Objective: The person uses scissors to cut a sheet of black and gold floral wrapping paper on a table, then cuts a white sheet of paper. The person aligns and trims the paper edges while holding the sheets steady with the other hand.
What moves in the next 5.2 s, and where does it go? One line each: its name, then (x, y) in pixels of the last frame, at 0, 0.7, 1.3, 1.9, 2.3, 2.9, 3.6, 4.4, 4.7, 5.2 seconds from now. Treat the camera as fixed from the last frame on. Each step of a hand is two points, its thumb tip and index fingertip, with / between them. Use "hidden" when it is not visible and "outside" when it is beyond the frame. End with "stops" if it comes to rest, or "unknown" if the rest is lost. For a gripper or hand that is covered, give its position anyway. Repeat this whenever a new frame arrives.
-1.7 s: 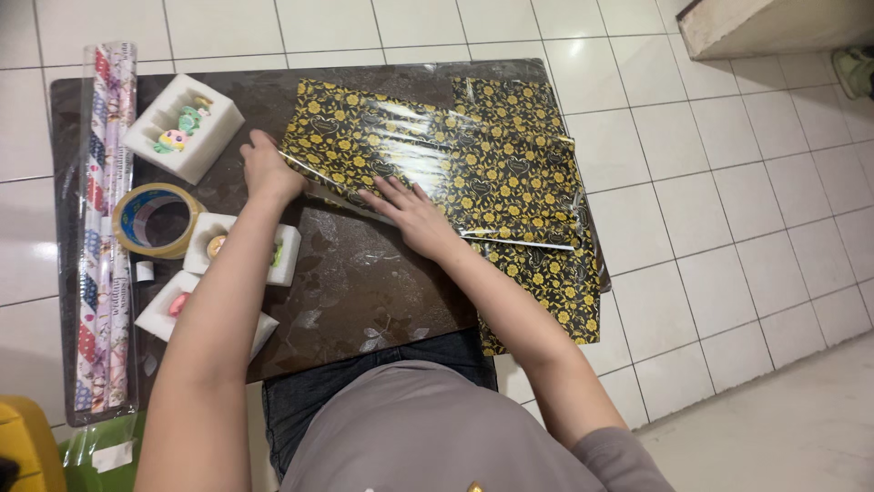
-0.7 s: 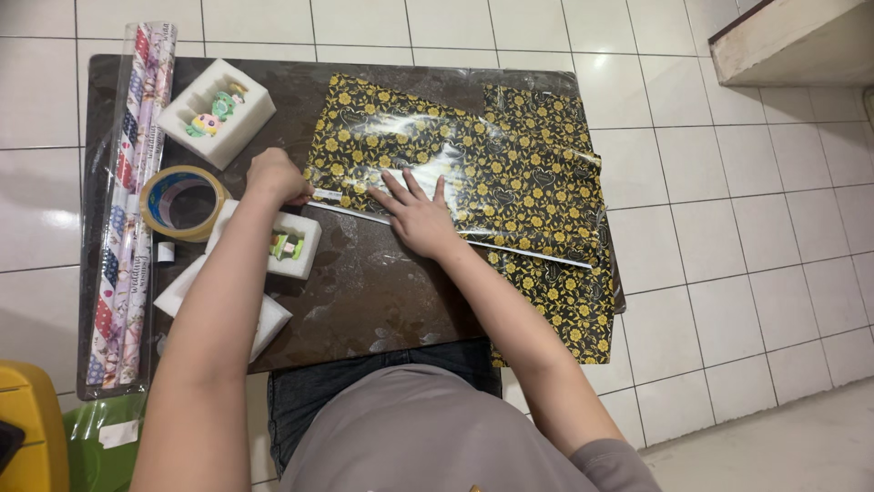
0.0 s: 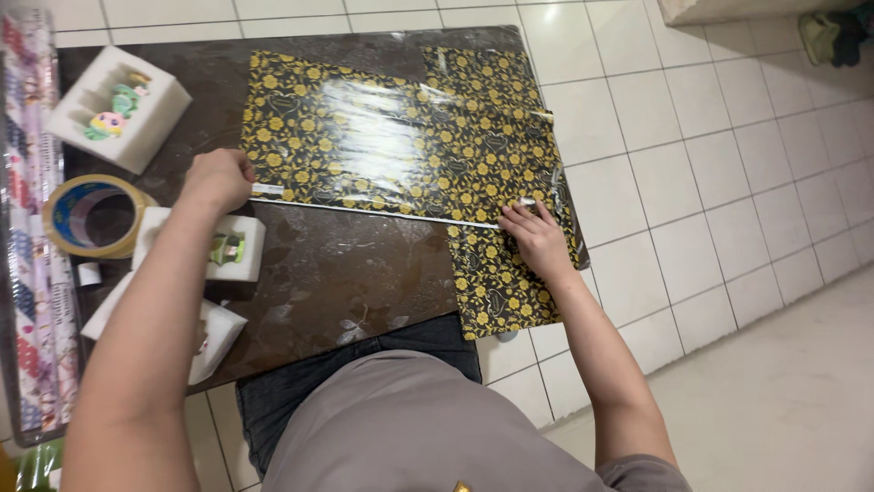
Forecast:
left hand: (241, 182)/(250, 179) (242, 191)/(247, 186) (243, 190)/(249, 184) (243, 189)/(248, 185) (243, 189)/(249, 184) (248, 189)/(250, 183) (249, 190)/(252, 183) (243, 186)/(249, 181) (244, 182)/(241, 176) (411, 153)/(417, 131)
right hand: (518, 227)/(501, 215) (539, 232)/(531, 226) (534, 234)/(531, 234) (544, 240)/(531, 233) (545, 239)/(533, 234) (539, 239)/(514, 227) (466, 216)/(494, 217) (401, 223)/(399, 196) (398, 224)/(386, 189) (407, 224)/(394, 210)

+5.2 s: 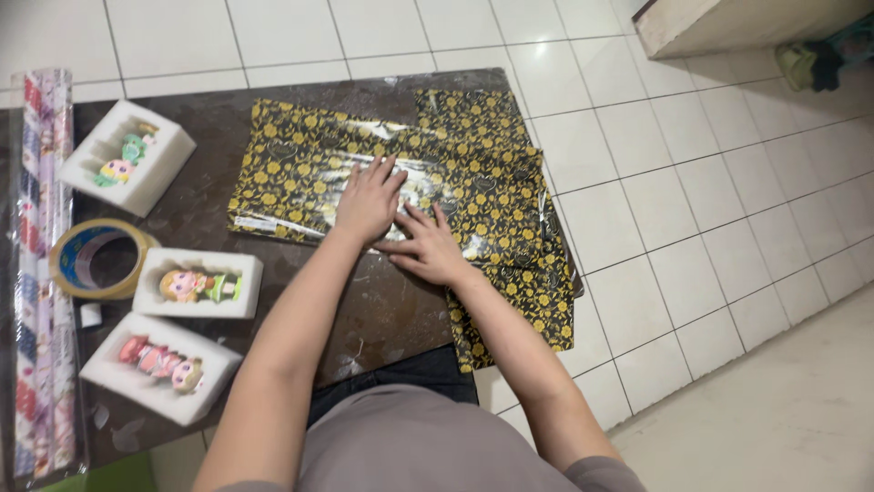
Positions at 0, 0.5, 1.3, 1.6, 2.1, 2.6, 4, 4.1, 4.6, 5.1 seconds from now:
folded black and gold floral wrapping paper: (393, 189) (395, 186) (397, 195) (392, 195) (384, 194) (391, 191) (413, 159) (414, 157) (397, 172) (377, 146)
left hand: (397, 192)/(403, 171) (398, 152)/(404, 134) (384, 142)/(350, 105) (351, 135)/(288, 99) (343, 128)/(268, 104) (355, 142)/(311, 103) (375, 203)/(343, 173) (382, 206)/(353, 171) (348, 217)/(343, 202) (342, 218)/(323, 190)
right hand: (395, 261)/(382, 248) (409, 180)/(412, 150) (449, 153)/(490, 136) (485, 156)/(530, 149) (413, 183)/(431, 151) (352, 262)/(341, 233) (494, 173)/(482, 168) (478, 184)/(468, 175) (468, 256)/(461, 241) (539, 242)/(546, 232)

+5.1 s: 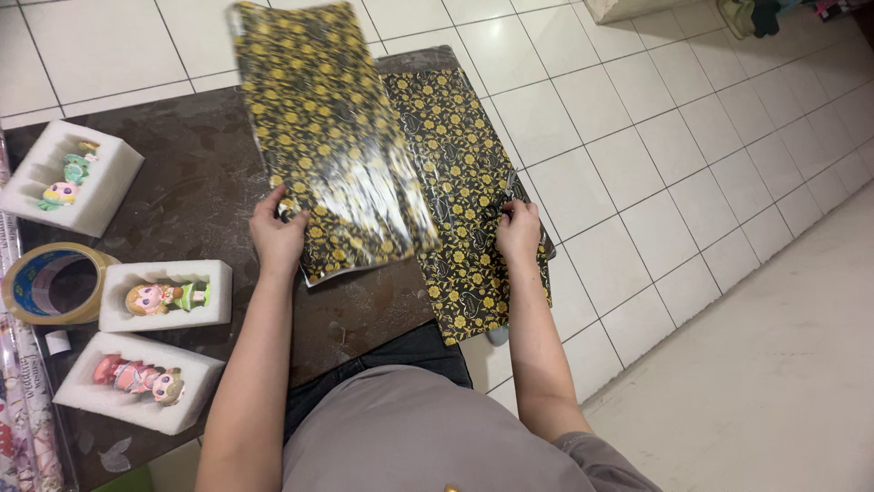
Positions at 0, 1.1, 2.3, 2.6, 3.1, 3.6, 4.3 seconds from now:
folded black and gold floral wrapping paper: (332, 137) (309, 123) (307, 123) (309, 120) (305, 124) (305, 123) (308, 129)
black-handled scissors: (511, 200) (482, 227) (459, 245) (460, 245) (459, 244) (459, 245) (452, 237)
left hand: (306, 212)/(284, 186) (315, 214)/(288, 189) (314, 214)/(286, 186) (314, 215)/(286, 187) (314, 215)/(286, 187) (314, 215)/(285, 187) (365, 214)/(387, 197)
right hand: (504, 215)/(509, 204) (484, 250)/(494, 237) (466, 279)/(478, 249) (466, 279)/(478, 250) (465, 277)/(477, 247) (466, 278)/(478, 249) (456, 269)/(473, 245)

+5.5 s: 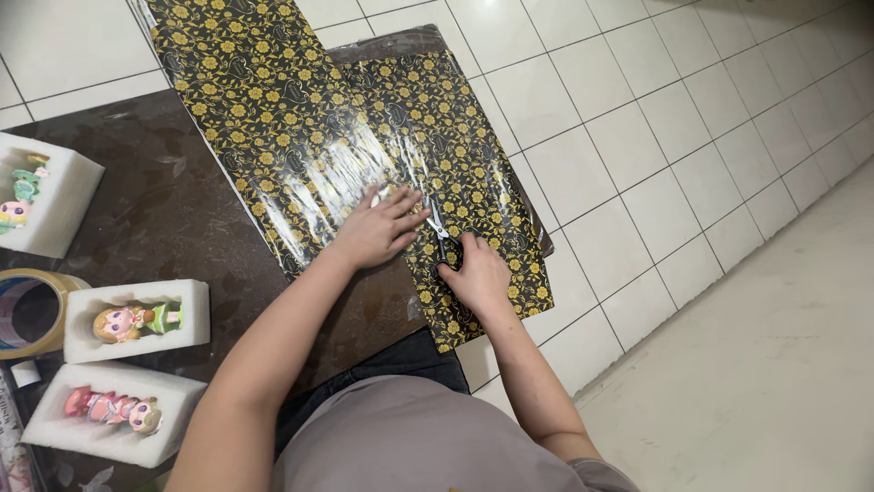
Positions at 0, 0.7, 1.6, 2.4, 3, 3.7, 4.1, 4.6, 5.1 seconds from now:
black-handled scissors: (442, 234) (442, 232) (438, 227) (437, 223) (435, 223) (435, 224) (433, 221) stops
left hand: (414, 236)/(425, 209) (417, 245)/(409, 194) (417, 241)/(408, 191) (411, 213)/(413, 180) (411, 215)/(401, 172) unknown
right hand: (442, 268)/(463, 243) (441, 267)/(462, 238) (433, 258)/(458, 231) (433, 256)/(457, 231) (430, 251)/(453, 227) (441, 253)/(452, 232) (439, 251)/(452, 234) (440, 249)/(450, 231) (436, 245)/(446, 225)

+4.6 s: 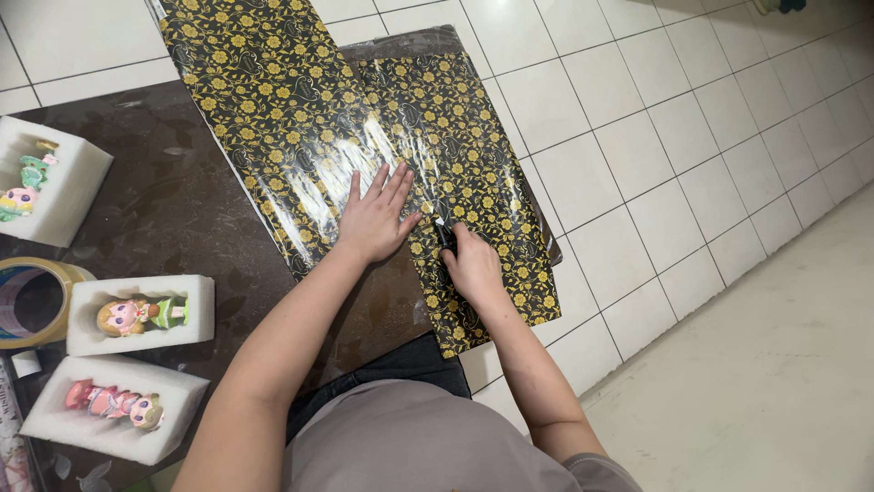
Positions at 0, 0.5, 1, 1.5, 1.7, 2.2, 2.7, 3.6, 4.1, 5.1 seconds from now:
right hand: (446, 251)/(456, 233) (443, 247)/(453, 227) (437, 242)/(450, 223) (437, 240)/(448, 220) (437, 239)/(448, 222) (431, 232)/(443, 213) (432, 232)/(444, 216) (432, 230)/(444, 211) (430, 226)/(444, 209) (435, 223)/(442, 201)

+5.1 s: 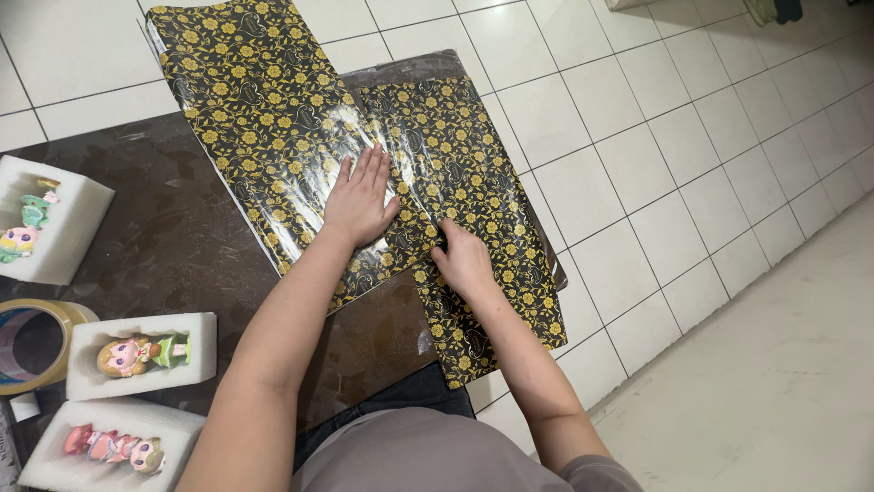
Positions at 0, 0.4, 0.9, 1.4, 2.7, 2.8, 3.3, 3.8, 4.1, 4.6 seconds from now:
folded black and gold floral wrapping paper: (292, 153) (293, 153) (293, 154) (294, 154) (293, 153) (291, 153) (296, 162) (327, 220) (309, 239) (310, 235)
black-handled scissors: (437, 232) (435, 227) (432, 224) (431, 219) (426, 208) (429, 207) (418, 215) (433, 291) (438, 295) (470, 280)
left hand: (397, 198)/(383, 153) (397, 198)/(383, 153) (396, 198)/(384, 153) (398, 198)/(385, 153) (397, 199)/(384, 154) (396, 197)/(383, 152) (320, 185)/(298, 166) (310, 272)/(288, 238) (388, 240)/(381, 201) (402, 246)/(396, 204)
right hand: (437, 249)/(443, 227) (435, 248)/(441, 223) (438, 246)/(437, 220) (443, 240)/(435, 215) (438, 230)/(431, 206) (441, 230)/(443, 214) (415, 234)/(430, 221) (439, 316)/(441, 281) (451, 320)/(447, 290) (494, 299)/(489, 277)

